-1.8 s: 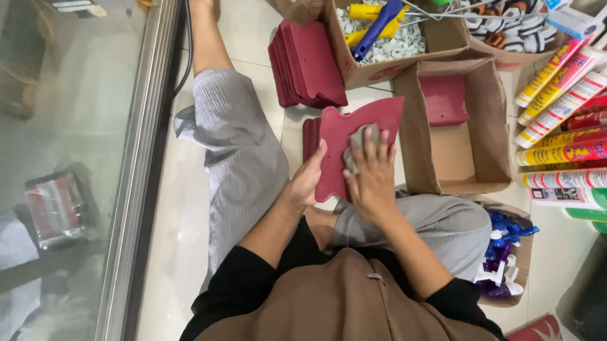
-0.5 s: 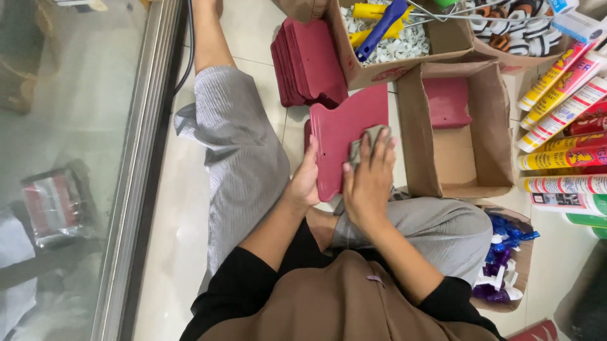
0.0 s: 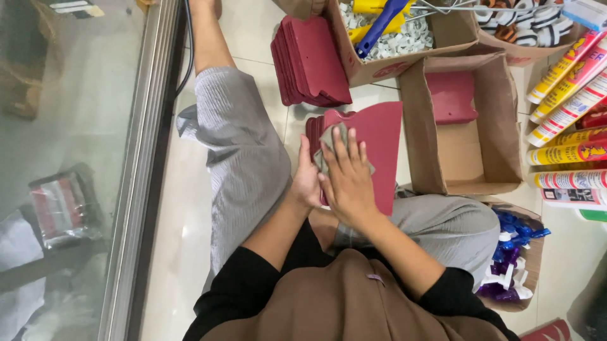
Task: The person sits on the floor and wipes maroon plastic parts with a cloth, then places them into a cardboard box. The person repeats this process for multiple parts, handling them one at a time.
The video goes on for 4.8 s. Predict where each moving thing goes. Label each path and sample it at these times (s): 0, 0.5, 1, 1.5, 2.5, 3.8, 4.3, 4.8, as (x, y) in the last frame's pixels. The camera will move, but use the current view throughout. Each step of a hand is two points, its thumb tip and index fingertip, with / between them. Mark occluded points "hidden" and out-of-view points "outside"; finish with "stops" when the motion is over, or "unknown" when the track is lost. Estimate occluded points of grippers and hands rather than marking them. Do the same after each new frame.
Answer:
grey-green wiping cloth: (337, 147) (385, 172) (425, 164) (335, 166) (369, 150) (339, 170) (402, 181) (520, 133)
maroon plastic scraper plate: (363, 156) (345, 149) (368, 185) (362, 144) (350, 138) (339, 128) (386, 126) (525, 89)
left hand: (303, 125)/(357, 131) (317, 130)/(315, 125) (353, 193)/(364, 186) (321, 137)/(353, 148) (319, 129)/(354, 139) (297, 120)/(335, 128) (372, 152)/(400, 124) (371, 167)/(352, 143)
right hand: (317, 173)/(320, 142) (389, 185)/(376, 171) (410, 174)/(425, 178) (321, 199)/(319, 167) (349, 169)/(363, 139) (332, 192)/(331, 169) (404, 172)/(402, 152) (542, 113)/(547, 120)

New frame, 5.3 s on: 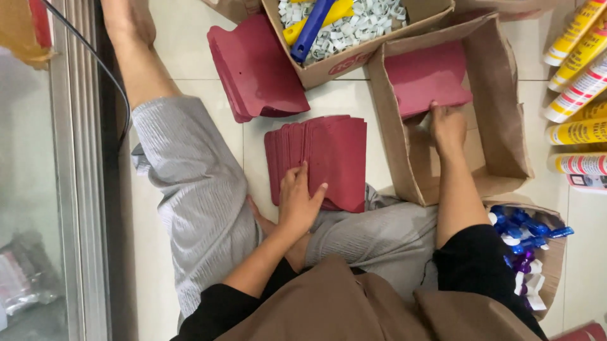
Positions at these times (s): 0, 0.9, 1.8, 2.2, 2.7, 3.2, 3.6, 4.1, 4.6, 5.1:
grey-green wiping cloth: (426, 121) (436, 111) (318, 148) (281, 163) (273, 162) (276, 210) (297, 150) (294, 183) (318, 202) (394, 178)
maroon plastic scraper plate: (338, 163) (347, 161) (327, 166) (323, 182) (323, 182) (283, 176) (306, 195) (280, 174) (271, 168) (318, 213)
left hand: (326, 186)/(304, 163) (335, 165)/(311, 154) (283, 156)/(319, 164) (266, 180)/(283, 165) (263, 169)/(295, 165) (233, 175)/(273, 169) (259, 182)/(302, 178) (232, 168)/(277, 164) (219, 164)/(258, 157) (289, 213)/(302, 212)
right hand: (433, 101)/(438, 110) (446, 89)/(442, 105) (303, 184)/(301, 148) (278, 201)/(269, 173) (271, 200)/(258, 169) (271, 244)/(263, 217) (283, 172)/(284, 133) (277, 211)/(278, 176) (317, 221)/(304, 206) (393, 180)/(383, 166)

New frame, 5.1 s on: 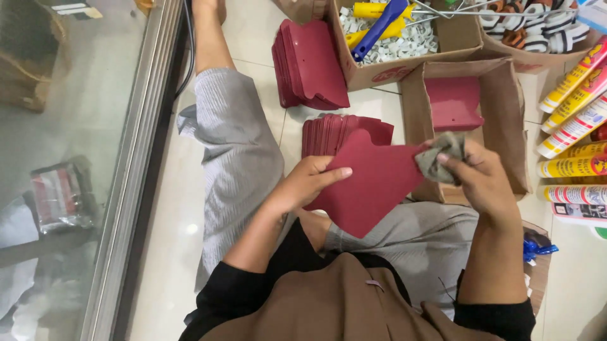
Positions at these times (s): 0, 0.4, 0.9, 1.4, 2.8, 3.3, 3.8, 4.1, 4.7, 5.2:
grey-green wiping cloth: (440, 157) (340, 171) (339, 153) (341, 149) (360, 155) (370, 175) (392, 196) (494, 167) (435, 154) (447, 139)
maroon plastic scraper plate: (365, 182) (362, 145) (367, 172) (371, 181) (356, 147) (338, 130) (404, 137) (507, 107) (453, 103) (454, 99)
left hand: (350, 170)/(355, 176) (331, 142)/(357, 156) (334, 144)/(361, 150) (330, 140)/(365, 150) (323, 126)/(355, 136) (293, 114)/(332, 121) (388, 168)/(411, 139) (381, 180)/(373, 139) (362, 171)/(344, 151) (369, 159)/(347, 143)
right hand: (440, 158)/(430, 147) (324, 211)/(324, 178) (324, 186)/(328, 154) (328, 182)/(329, 152) (342, 185)/(349, 154) (363, 198)/(362, 174) (387, 171)/(395, 168) (515, 143)/(519, 149) (444, 129)/(441, 141) (461, 115)/(457, 123)

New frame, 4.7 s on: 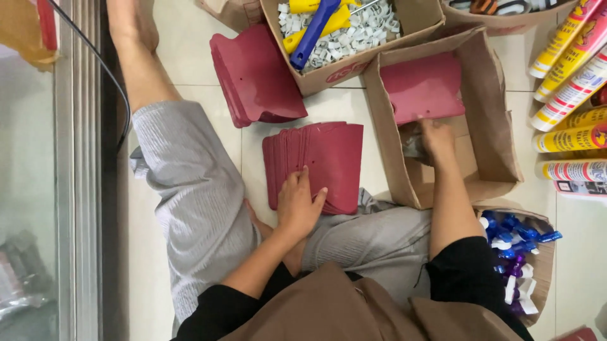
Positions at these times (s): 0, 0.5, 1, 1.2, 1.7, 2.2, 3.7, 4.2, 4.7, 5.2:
grey-green wiping cloth: (415, 147) (425, 129) (420, 130) (418, 129) (417, 128) (432, 120) (396, 174) (283, 189) (317, 185) (302, 212)
maroon plastic scraper plate: (424, 90) (423, 87) (421, 86) (421, 86) (422, 85) (422, 84) (388, 103) stops
maroon plastic scraper plate: (335, 168) (335, 168) (335, 168) (335, 168) (348, 166) (349, 166) (331, 176) (333, 186) (309, 170) (326, 175)
left hand: (325, 190)/(305, 168) (332, 174)/(308, 158) (343, 171)/(316, 155) (346, 169)/(315, 151) (342, 160)/(315, 150) (343, 160)/(334, 153) (298, 172)/(305, 160) (293, 179)/(314, 173) (265, 162)/(307, 165) (286, 164)/(313, 163)
right hand: (420, 119)/(421, 131) (435, 102)/(435, 110) (430, 103)/(428, 111) (428, 104)/(427, 113) (422, 103)/(422, 112) (444, 96)/(441, 99) (401, 159)/(405, 145) (284, 219)/(278, 184) (335, 193)/(352, 180) (318, 214)/(310, 192)

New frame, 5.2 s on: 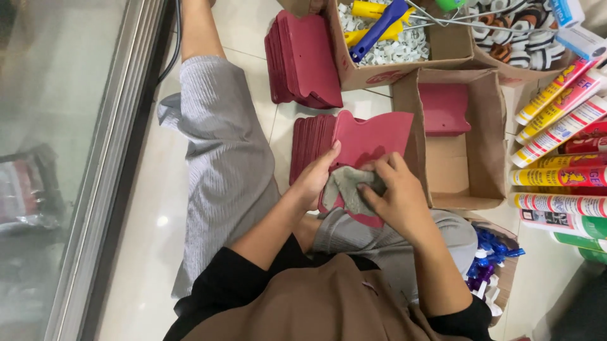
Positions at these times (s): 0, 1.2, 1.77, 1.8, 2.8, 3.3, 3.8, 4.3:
grey-green wiping cloth: (351, 188) (342, 152) (357, 141) (360, 139) (362, 156) (346, 153) (344, 156) (424, 173)
maroon plastic scraper plate: (370, 161) (356, 155) (370, 176) (370, 176) (354, 146) (356, 144) (348, 132) (337, 129)
left hand: (343, 142)/(360, 148) (320, 138)/(333, 138) (341, 145)/(354, 143) (342, 147)/(357, 144) (325, 121)/(354, 135) (322, 124)/(351, 129) (309, 117)/(344, 124) (293, 105)/(328, 114)
right hand: (365, 191)/(364, 170) (331, 167)/(334, 135) (348, 146)/(356, 114) (354, 143)/(363, 111) (356, 163)/(366, 130) (335, 162)/(342, 130) (332, 173)/(340, 142) (443, 174)/(438, 162)

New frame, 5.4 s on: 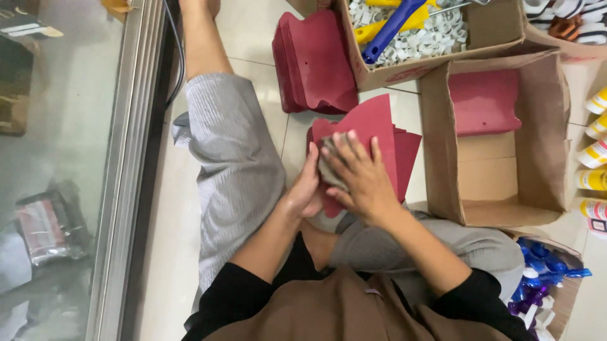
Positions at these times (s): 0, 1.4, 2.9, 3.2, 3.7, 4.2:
grey-green wiping cloth: (332, 163) (350, 155) (369, 183) (398, 190) (510, 194) (496, 151)
maroon plastic scraper plate: (356, 152) (353, 153) (319, 137) (320, 129) (488, 126) (482, 105)
left hand: (314, 137)/(350, 143) (315, 135)/(354, 140) (275, 124)/(316, 124) (316, 152)/(309, 126) (388, 206)/(370, 148) (363, 175)/(350, 144)
right hand: (322, 189)/(321, 150) (329, 182)/(344, 143) (362, 199)/(368, 173) (392, 185)/(389, 197) (523, 165)/(556, 157) (496, 135)/(496, 146)

